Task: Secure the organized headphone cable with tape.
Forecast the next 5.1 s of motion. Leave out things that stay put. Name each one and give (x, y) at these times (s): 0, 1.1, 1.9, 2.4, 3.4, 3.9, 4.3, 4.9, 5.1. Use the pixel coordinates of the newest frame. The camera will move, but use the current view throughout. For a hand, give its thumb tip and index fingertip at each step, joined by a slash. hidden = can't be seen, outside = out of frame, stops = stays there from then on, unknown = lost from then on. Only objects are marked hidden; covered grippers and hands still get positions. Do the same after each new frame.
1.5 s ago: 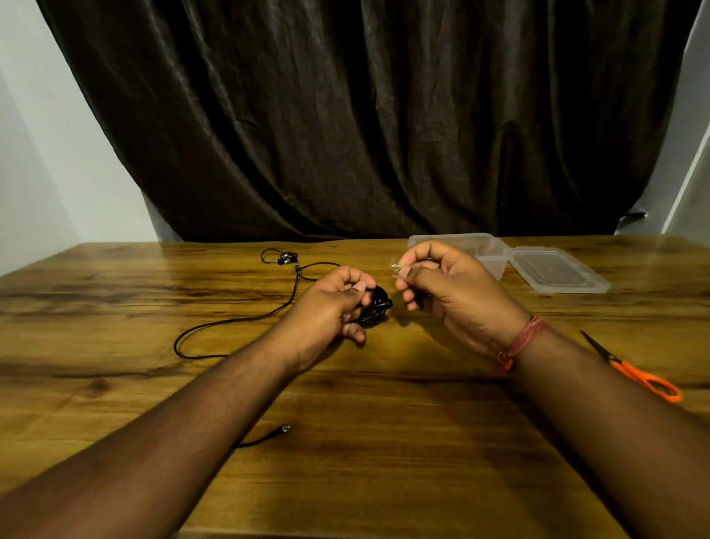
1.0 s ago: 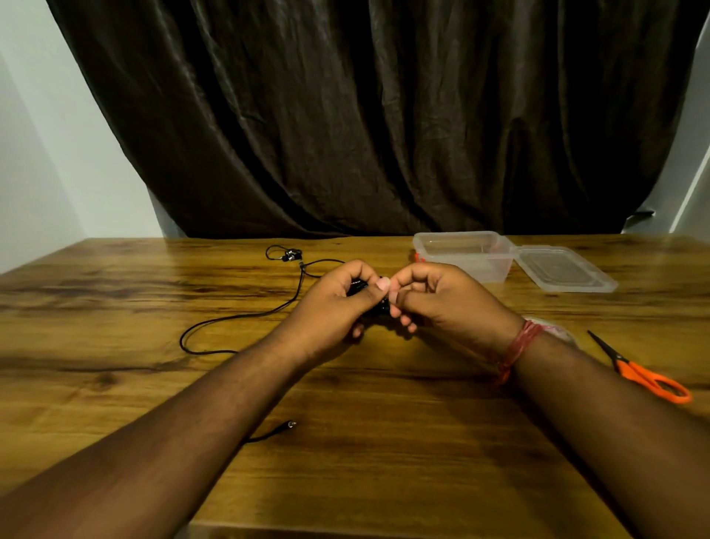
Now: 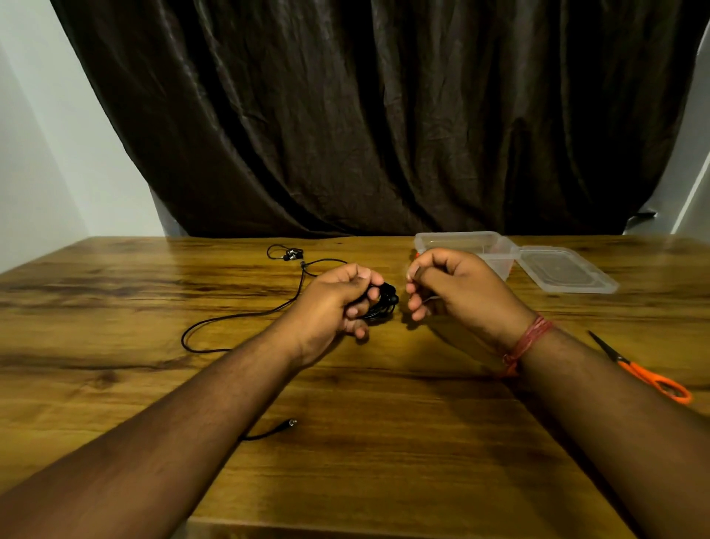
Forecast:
coiled black cable bundle: (377, 302) (386, 293) (389, 292) (391, 295) (390, 306) (387, 306) (382, 297) (393, 292) (397, 290)
small piece of clear tape: (409, 275) (393, 268) (390, 275) (392, 276) (397, 279) hidden hidden hidden hidden
left hand: (371, 276)/(383, 284) (375, 280)/(385, 285) (380, 282)/(384, 285) (386, 289)/(383, 292) (386, 292)/(385, 289) (386, 292)/(381, 291) (376, 283)/(375, 285) (384, 282)/(384, 275) (385, 281)/(388, 267)
right hand: (412, 270)/(407, 277) (401, 266)/(399, 275) (398, 276)/(394, 282) (400, 278)/(396, 283) (409, 285)/(397, 277) (397, 306)/(391, 301) (398, 288)/(381, 290) (395, 292)/(390, 276) (399, 293)/(390, 278)

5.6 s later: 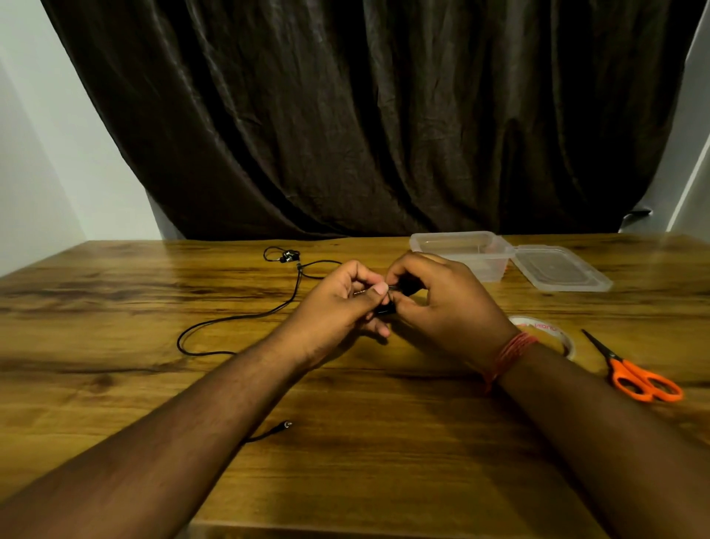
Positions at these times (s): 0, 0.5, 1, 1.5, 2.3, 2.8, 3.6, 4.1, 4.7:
coiled black cable bundle: (395, 296) (391, 295) (390, 300) (394, 308) (388, 315) (371, 295) (380, 302) (384, 307) (384, 306)
left hand: (386, 290)/(384, 286) (386, 287)/(386, 287) (384, 284)/(382, 290) (386, 289)/(387, 290) (384, 286)/(384, 291) (366, 275)/(369, 278) (376, 277)/(378, 283) (383, 284)/(383, 291) (382, 283)/(381, 291)
right hand: (393, 296)/(388, 285) (393, 292)/(394, 282) (394, 280)/(391, 284) (394, 282)/(393, 284) (392, 289)/(388, 286) (372, 308)/(383, 298) (396, 286)/(396, 286) (397, 284)/(388, 264) (390, 287)/(390, 284)

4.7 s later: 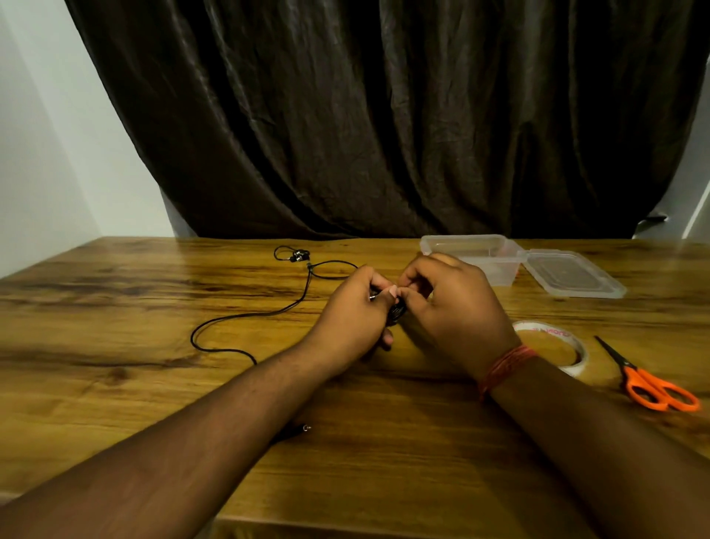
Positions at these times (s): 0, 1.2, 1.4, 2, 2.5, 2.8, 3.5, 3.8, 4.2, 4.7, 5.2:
coiled black cable bundle: (395, 308) (383, 292) (383, 291) (392, 300) (404, 303) (408, 304) (415, 309) (412, 308) (408, 314) (404, 316) (396, 313)
left hand: (393, 284)/(392, 293) (377, 279)/(383, 275) (378, 279)/(383, 273) (399, 288)/(401, 283) (402, 293)/(405, 289) (405, 291)/(413, 292) (404, 289)/(412, 287) (400, 289)/(406, 289) (401, 296)/(396, 298) (396, 295)/(391, 296) (386, 294)/(386, 292)
right hand: (401, 288)/(401, 285) (391, 299)/(390, 294) (390, 301)/(389, 293) (394, 297)/(391, 277) (400, 309)/(406, 304) (401, 298)/(403, 302) (411, 288)/(398, 298) (409, 283)/(404, 294) (408, 289)/(403, 295) (402, 291)/(400, 290) (397, 294)/(396, 292)

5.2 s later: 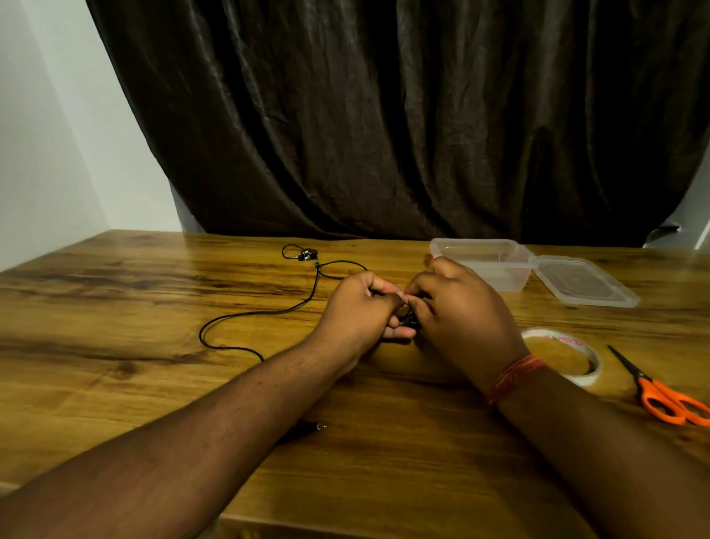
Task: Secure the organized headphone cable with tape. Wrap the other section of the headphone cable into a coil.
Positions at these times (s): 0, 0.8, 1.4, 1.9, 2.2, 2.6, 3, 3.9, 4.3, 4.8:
coiled black cable bundle: (408, 316) (389, 298) (412, 314) (428, 319) (431, 336) stops
black earphone cable with earbuds: (287, 310) (287, 310) (287, 310) (287, 310) (287, 310) (287, 310) (287, 310) (328, 299) (374, 299) (393, 324)
left hand: (397, 295)/(397, 294) (385, 284)/(389, 280) (403, 295)/(405, 295) (407, 301)/(403, 283) (410, 320)/(414, 321) (395, 281)/(406, 268) (319, 218)/(328, 209) (392, 270)/(405, 270) (390, 257)/(387, 257) (419, 307)/(430, 316)
right hand: (408, 296)/(408, 294) (400, 313)/(399, 299) (410, 301)/(412, 295) (432, 299)/(437, 302) (433, 320)/(444, 323) (441, 265)/(440, 277) (290, 447)/(268, 412) (411, 267)/(415, 262) (396, 276)/(384, 275) (415, 276)/(417, 276)

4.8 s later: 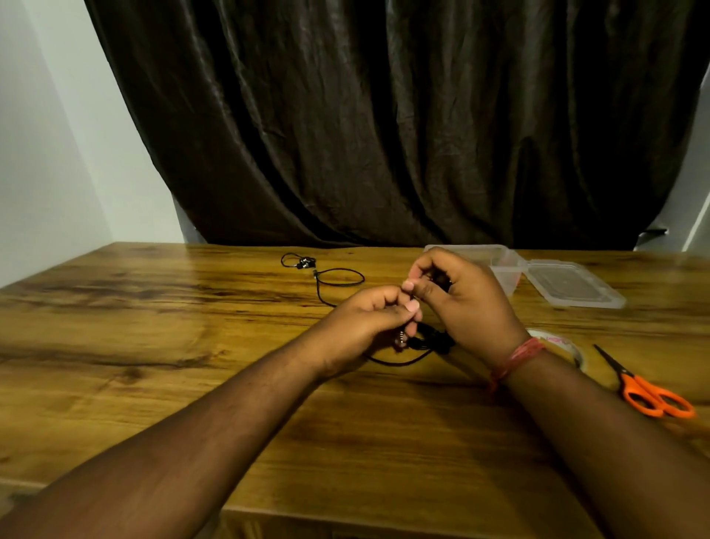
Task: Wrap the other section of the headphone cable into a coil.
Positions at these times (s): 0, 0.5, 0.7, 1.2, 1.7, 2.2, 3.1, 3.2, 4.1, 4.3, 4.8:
black earphone cable with earbuds: (388, 328) (376, 292) (367, 280) (390, 292) (389, 288) (375, 278) (394, 307) (388, 293) (393, 304) (396, 297) (371, 271)
left hand: (411, 311)/(421, 318) (376, 259)/(387, 247) (359, 250)/(366, 234) (386, 286)/(403, 282) (389, 271)/(407, 270) (373, 255)/(388, 251) (393, 295)/(411, 298) (386, 281)/(401, 282) (394, 293)/(408, 302) (393, 279)/(410, 283) (367, 252)/(379, 245)
right hand: (406, 280)/(408, 280) (388, 299)/(382, 304) (380, 300)/(365, 297) (406, 282)/(403, 279) (398, 274)/(383, 281) (379, 313)/(387, 321) (411, 287)/(397, 287) (402, 298)/(388, 300) (415, 274)/(414, 276) (411, 275)/(402, 278) (377, 307)/(373, 316)

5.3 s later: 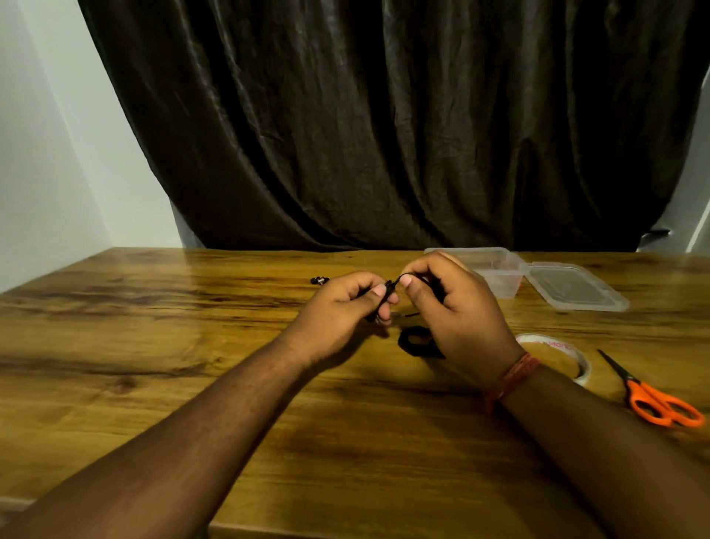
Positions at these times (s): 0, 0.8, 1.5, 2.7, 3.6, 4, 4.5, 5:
black earphone cable with earbuds: (385, 297) (364, 273) (382, 307) (380, 294) (355, 266) (366, 284) (385, 311) (380, 297)
left hand: (385, 289)/(399, 302) (355, 250)/(372, 247) (383, 287)/(394, 301) (382, 279)/(394, 293) (351, 247)/(362, 240) (369, 269)/(382, 269) (387, 284)/(398, 304) (370, 270)/(380, 286)
right hand: (407, 276)/(404, 281) (372, 312)/(378, 326) (404, 277)/(401, 278) (396, 290)/(390, 289) (362, 317)/(349, 321) (377, 303)/(374, 309) (401, 277)/(399, 280) (395, 276)/(376, 279)

